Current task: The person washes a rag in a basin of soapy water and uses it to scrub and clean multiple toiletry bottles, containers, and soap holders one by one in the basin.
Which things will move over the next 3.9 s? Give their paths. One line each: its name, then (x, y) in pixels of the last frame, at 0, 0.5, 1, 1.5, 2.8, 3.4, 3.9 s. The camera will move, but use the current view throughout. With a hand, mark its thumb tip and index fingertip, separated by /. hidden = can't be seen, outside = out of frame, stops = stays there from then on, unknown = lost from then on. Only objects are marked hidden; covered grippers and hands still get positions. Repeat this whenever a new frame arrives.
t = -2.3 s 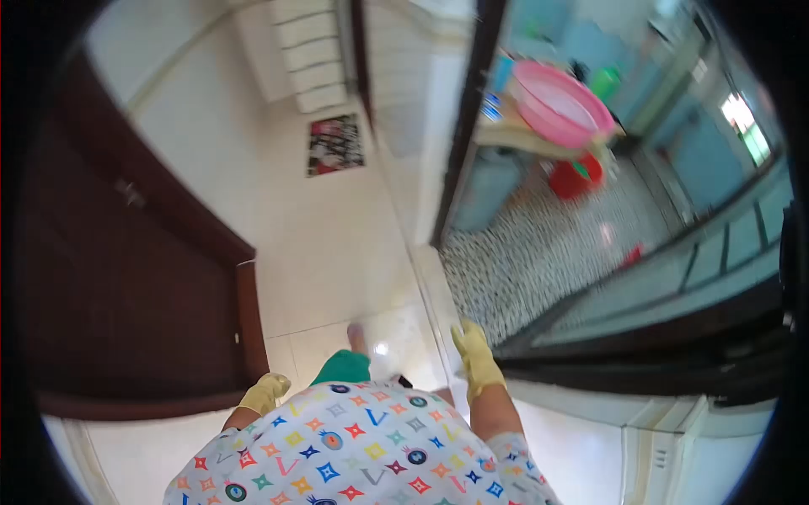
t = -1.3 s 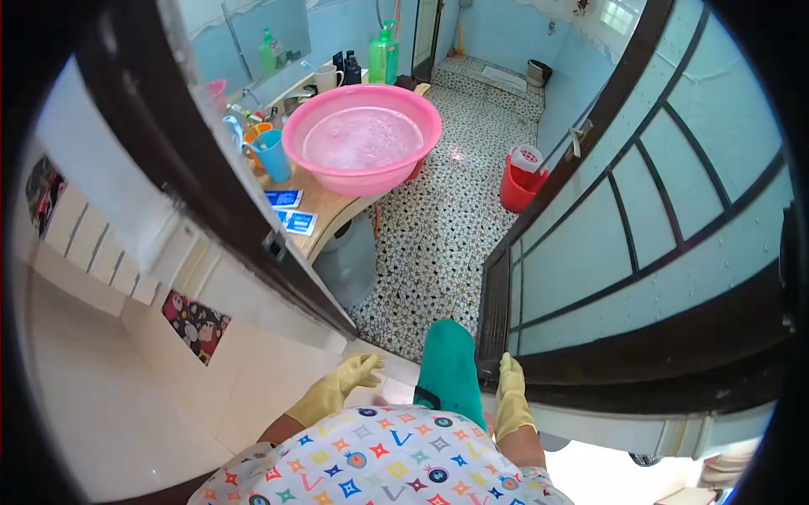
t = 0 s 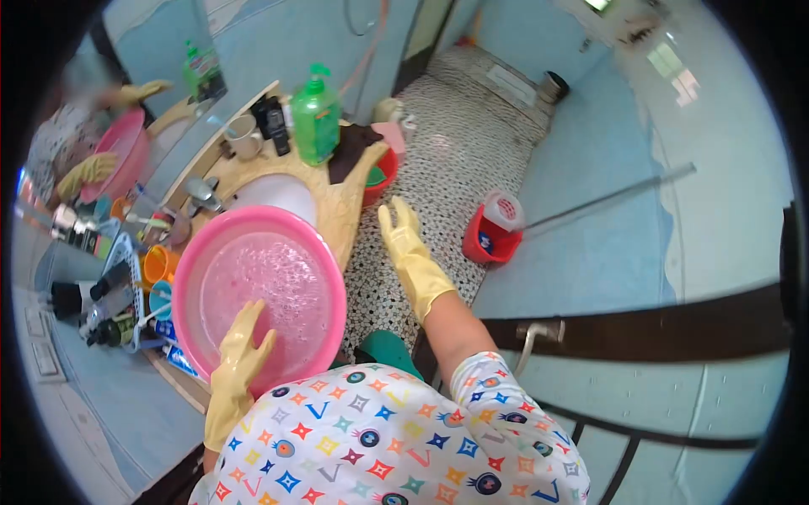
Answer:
dark brown rag: (353, 149) (353, 142) (360, 150) (403, 177) (507, 164) (451, 116) (451, 105)
left hand: (270, 336)/(260, 304) (282, 338)/(265, 316) (274, 323)/(258, 300) (252, 339)/(235, 317) (474, 119)/(467, 132) (442, 105)/(443, 109) (461, 93)/(458, 87)
right hand: (383, 210)/(396, 199) (344, 158)/(351, 140) (357, 158)/(361, 167) (438, 155)/(422, 155) (528, 156)/(516, 158) (489, 108)/(480, 109) (448, 100)/(438, 105)

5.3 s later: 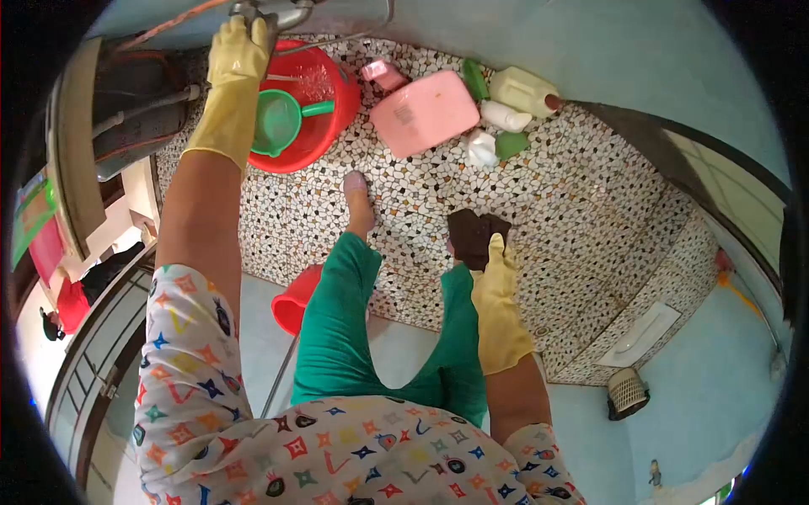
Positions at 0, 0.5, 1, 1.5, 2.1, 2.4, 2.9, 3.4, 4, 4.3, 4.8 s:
dark brown rag: (475, 236) (431, 161) (400, 119) (404, 120) (410, 121) (371, 162) (433, 210) (302, 294) (75, 335) (41, 327) hidden
pink plastic stool: (425, 114) (425, 114) (419, 115) (419, 137) (419, 140) (422, 138) (415, 149) stops
chrome tap lever: (253, 18) hidden hidden hidden hidden hidden (236, 45) (236, 45) (236, 45) (236, 45) hidden
left hand: (264, 21)/(244, 18) (331, 117)/(323, 97) (370, 127)/(383, 120) (353, 144)/(355, 141) (379, 149)/(377, 140) (345, 152)/(359, 148) (335, 205)/(351, 201) (292, 311)/(318, 311) (70, 337)/(70, 328) (32, 323)/(35, 313) unknown
right hand: (500, 234)/(493, 233) (438, 151)/(452, 140) (394, 102)/(404, 88) (392, 193)/(385, 189) (409, 119)/(406, 103) (375, 172)/(370, 164) (448, 203)/(437, 193) (299, 292)/(314, 273) (65, 348)/(74, 314) (37, 340)/(43, 317) unknown

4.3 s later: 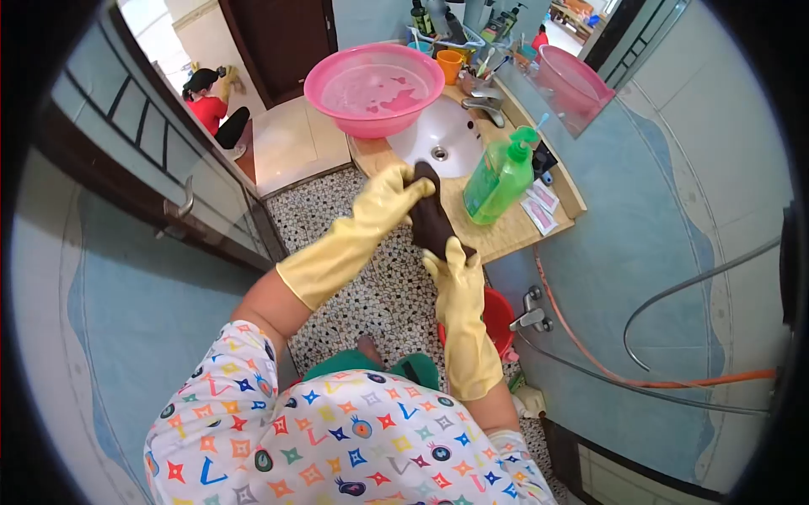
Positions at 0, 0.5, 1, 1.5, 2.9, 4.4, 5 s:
dark brown rag: (431, 217) (384, 71) (381, 86) (385, 79) (391, 81) (398, 61) (402, 50)
left hand: (429, 185)/(424, 185) (369, 47)/(359, 58) (376, 92)/(370, 82) (389, 66)/(398, 82) (392, 65)/(401, 71) (394, 50)/(407, 42) (362, 101)/(367, 99)
right hand: (457, 239)/(450, 239) (413, 61)/(419, 80) (385, 93)/(393, 82) (376, 71)/(379, 76) (402, 58)/(405, 67) (413, 46)/(419, 44) (366, 44)/(359, 55)

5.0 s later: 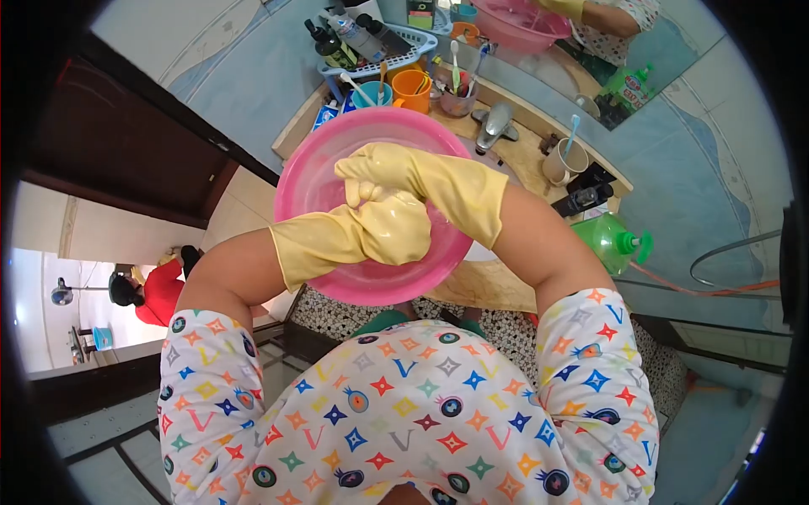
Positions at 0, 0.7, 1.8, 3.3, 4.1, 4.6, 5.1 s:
pink plastic basin: (377, 205) (377, 205) (366, 196) (495, 359) (598, 379) (635, 371) (627, 376)
dark brown rag: (438, 178) (472, 174) (493, 238) (591, 393) (632, 408) (639, 405) (635, 401)
left hand: (395, 249)/(395, 240) (455, 258)/(484, 247) (290, 194)/(274, 191) (451, 376)/(434, 372) (604, 375)/(590, 374) (652, 357)/(639, 358) (627, 364)/(620, 365)
right hand: (339, 174)/(345, 198) (487, 145)/(437, 156) (501, 206)/(494, 199) (600, 366)/(589, 361) (644, 386)/(640, 384) (650, 388)/(649, 386) (641, 387)/(640, 386)

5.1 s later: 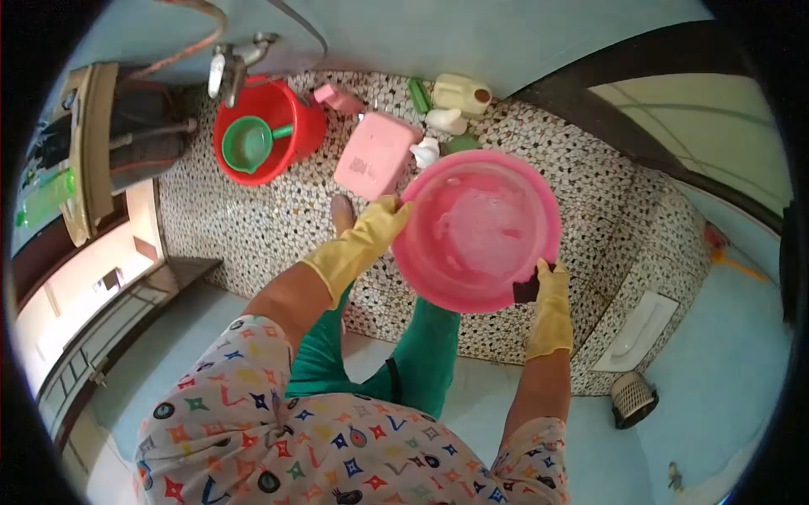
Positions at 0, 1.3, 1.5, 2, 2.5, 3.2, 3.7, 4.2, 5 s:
pink plastic basin: (477, 230) (515, 206) stops
dark brown rag: (526, 289) (495, 228) (418, 210) (371, 171) (352, 168) (353, 161) (354, 156) hidden hidden
left hand: (411, 205)/(406, 209) (386, 201)/(374, 191) (348, 180)/(327, 174) (344, 173)/(331, 172) (329, 176)/(340, 169) (344, 167)/(351, 168) (351, 188)/(364, 187) (345, 226)/(342, 219) (171, 354)/(169, 361)
right hand: (540, 257)/(547, 252) (499, 220)/(499, 210) (414, 206)/(411, 186) (368, 152)/(369, 136) (341, 189)/(334, 178) (348, 194)/(343, 184) (340, 175)/(337, 158) (422, 227)/(415, 211) (302, 258)/(304, 240)

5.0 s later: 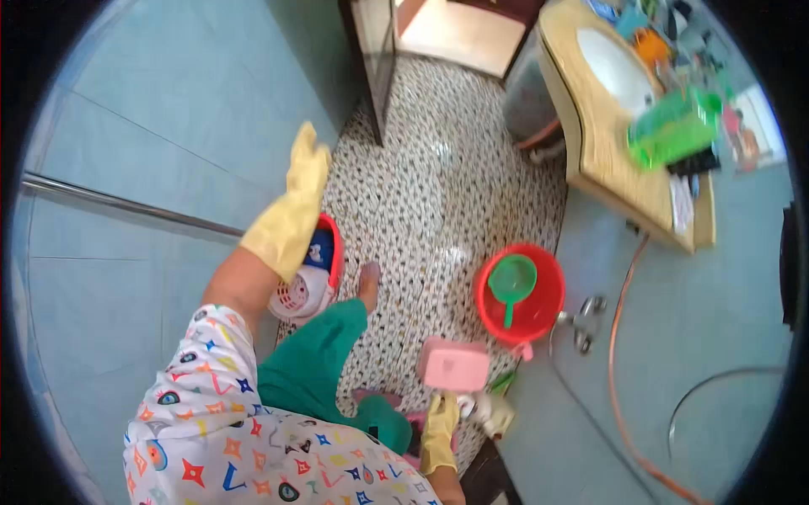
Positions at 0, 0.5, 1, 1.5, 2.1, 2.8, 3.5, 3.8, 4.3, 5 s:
dark-framed frosted glass door: (373, 50) outside outside outside outside (481, 34) (485, 39) (477, 22) outside outside
small red plastic cup: hidden hidden (380, 58) (380, 58) (380, 58) (380, 58) (374, 75) (370, 68) (346, 63) (309, 91)
metal mug: hidden hidden (375, 72) (375, 72) (375, 72) (371, 66) (379, 104) (382, 99) (365, 100) (323, 138)
right hand: (437, 396)/(446, 389) (471, 221)/(484, 202) outside outside outside (529, 8)/(548, 15) (521, 16)/(538, 20) (525, 3)/(542, 7) outside outside

